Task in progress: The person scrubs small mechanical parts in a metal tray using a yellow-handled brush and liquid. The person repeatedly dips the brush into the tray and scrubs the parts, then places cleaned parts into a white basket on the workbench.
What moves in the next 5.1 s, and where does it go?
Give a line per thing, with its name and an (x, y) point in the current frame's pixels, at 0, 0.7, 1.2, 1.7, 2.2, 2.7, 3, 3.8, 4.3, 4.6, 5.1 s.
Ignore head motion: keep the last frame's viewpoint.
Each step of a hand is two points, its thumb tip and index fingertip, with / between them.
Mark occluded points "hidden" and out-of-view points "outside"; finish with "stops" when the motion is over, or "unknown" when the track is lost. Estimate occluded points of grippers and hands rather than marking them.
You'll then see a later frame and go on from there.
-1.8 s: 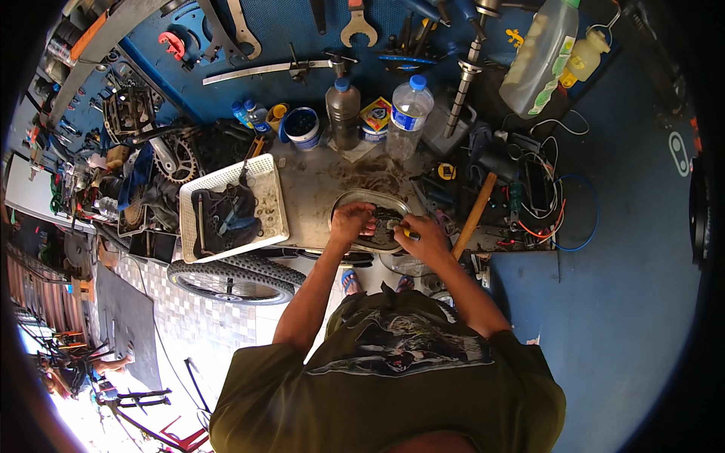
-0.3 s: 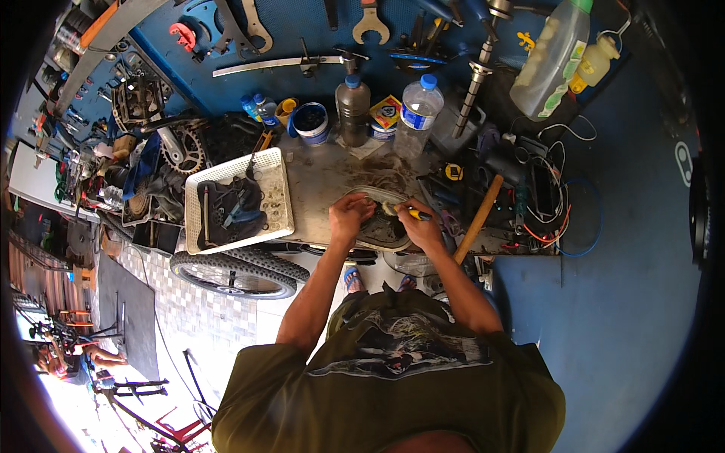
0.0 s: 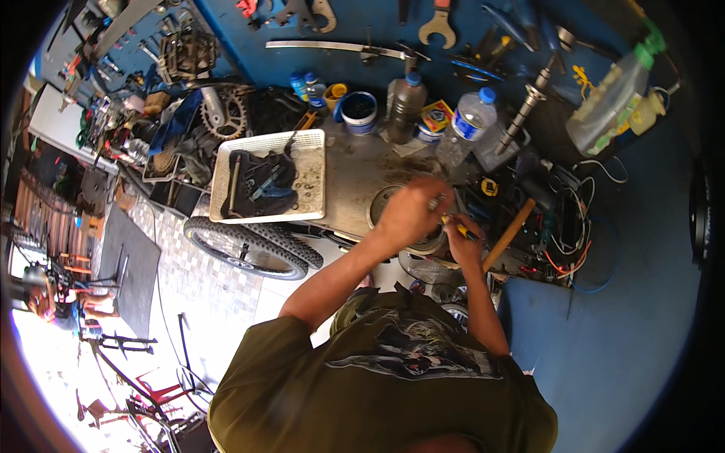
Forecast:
yellow-handled brush: (458, 226) (436, 227) (429, 236) (427, 231) (433, 227) (428, 221) (424, 224) (407, 234) (409, 236) (412, 236) (416, 243)
small metal part: (435, 203) (292, 183) hidden hidden hidden hidden hidden hidden hidden hidden hidden
left hand: (446, 201)/(445, 194) (297, 192)/(295, 190) (337, 198)/(317, 198) (317, 222)/(311, 220) (329, 219)/(326, 210) (350, 208)/(336, 198) (323, 212)/(311, 203) (213, 201)/(210, 199) (227, 192)/(225, 191) (231, 194)/(229, 192) (233, 192)/(231, 190)
right hand: (446, 221)/(447, 223) (428, 225)/(430, 222) (422, 233)/(427, 226) (420, 230)/(425, 221) (423, 225)/(426, 218) (418, 221)/(419, 214) (416, 222)/(418, 217) (398, 230)/(404, 221) (401, 234)/(409, 226) (403, 232)/(410, 224) (408, 240)/(416, 231)

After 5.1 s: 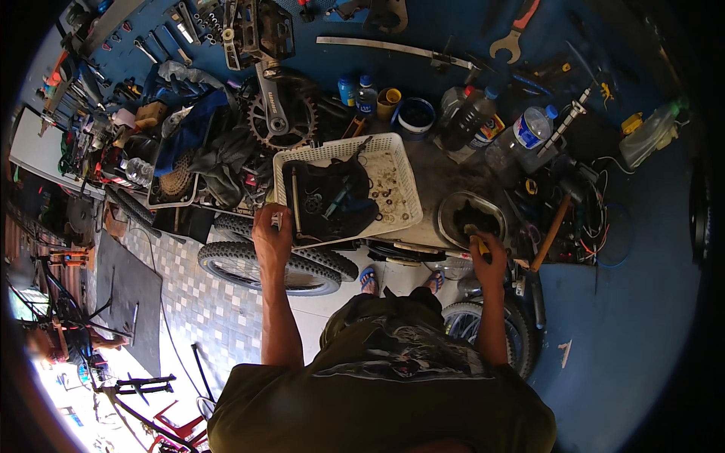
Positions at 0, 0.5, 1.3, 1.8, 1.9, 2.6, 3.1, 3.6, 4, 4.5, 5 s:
white plastic basket: (347, 190) (347, 190) (347, 190) (347, 190) (347, 190) (347, 190) (347, 189) (326, 209) (327, 210) (337, 201) (337, 202)
left hand: (286, 211)/(281, 209) (286, 212)/(281, 209) (287, 215)/(273, 203) (290, 215)/(277, 203) (290, 215)/(278, 203) (288, 214)/(277, 201) (284, 219)/(277, 207) (254, 213)/(254, 200) (256, 214)/(256, 201) (268, 215)/(267, 203) (276, 213)/(265, 199)

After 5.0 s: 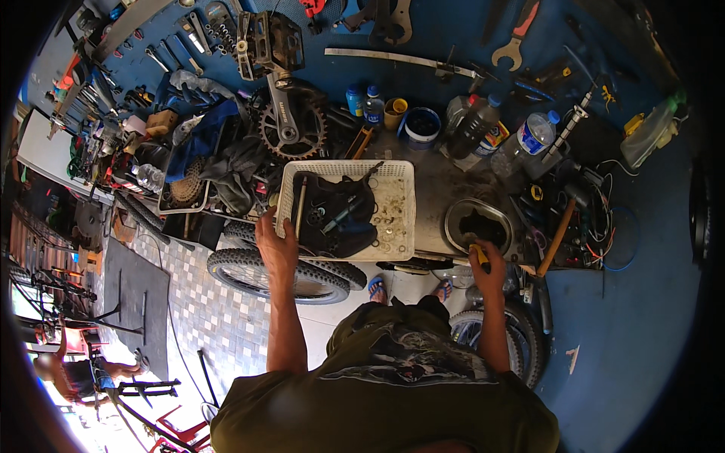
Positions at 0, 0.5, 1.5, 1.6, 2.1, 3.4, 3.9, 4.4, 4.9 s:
left hand: (285, 221)/(274, 207) (352, 236)/(350, 227) stops

